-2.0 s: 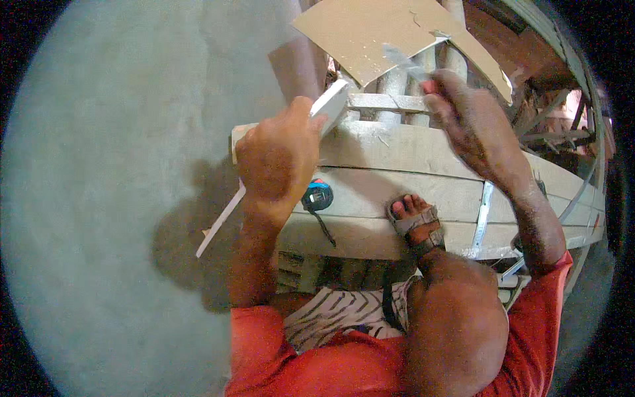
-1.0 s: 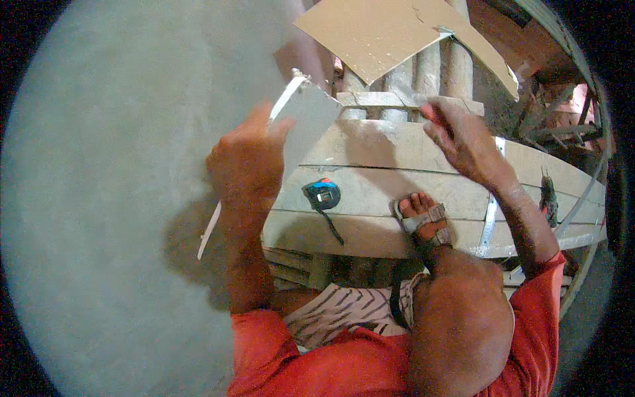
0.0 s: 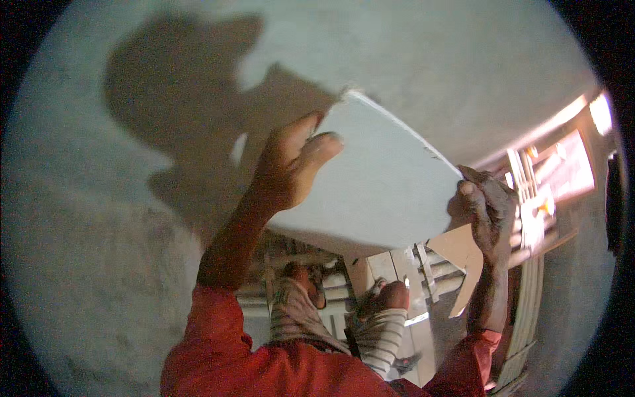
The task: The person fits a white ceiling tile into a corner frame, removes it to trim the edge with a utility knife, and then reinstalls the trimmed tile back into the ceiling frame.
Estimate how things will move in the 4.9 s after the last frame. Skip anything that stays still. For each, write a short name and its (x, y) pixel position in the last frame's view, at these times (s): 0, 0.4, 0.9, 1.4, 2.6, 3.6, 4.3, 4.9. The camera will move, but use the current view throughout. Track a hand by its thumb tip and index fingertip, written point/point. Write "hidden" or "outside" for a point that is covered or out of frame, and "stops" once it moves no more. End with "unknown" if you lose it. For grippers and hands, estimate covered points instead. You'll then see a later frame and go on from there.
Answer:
white ceiling tile: (372, 181) (143, 213) hidden hidden hidden hidden hidden hidden
left hand: (337, 138)/(335, 136) (82, 143)/(109, 140) unknown
right hand: (465, 184)/(460, 172) (499, 109)/(486, 78) (16, 155)/(42, 101) unknown

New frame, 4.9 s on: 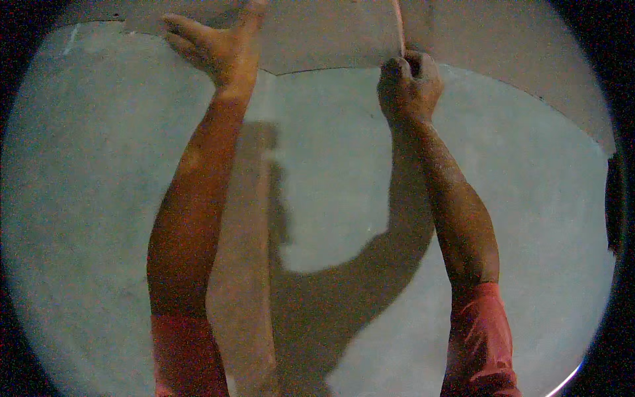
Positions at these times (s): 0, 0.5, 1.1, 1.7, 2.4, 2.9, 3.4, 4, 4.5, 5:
white ceiling tile: (303, 32) (285, 8) (276, 24) (254, 22) (253, 24) (253, 27) (266, 49) (271, 65) (269, 68) (281, 56)
left hand: outside/(172, 20) (280, 28)/(181, 31) (274, 57)/(192, 43) (238, 42)/(156, 30) (235, 39)/(159, 27) (237, 44)/(160, 31) (227, 39)/(161, 30) (228, 37)/(166, 29) (230, 35)/(165, 29) (241, 31)/(177, 20)
right hand: (398, 59)/(405, 59) (388, 69)/(392, 68) (363, 81)/(370, 84) (358, 71)/(362, 71) (358, 71)/(363, 71) (357, 72)/(362, 73) (357, 80)/(363, 77) (359, 77)/(364, 78) (351, 69)/(357, 74) (361, 62)/(372, 67)

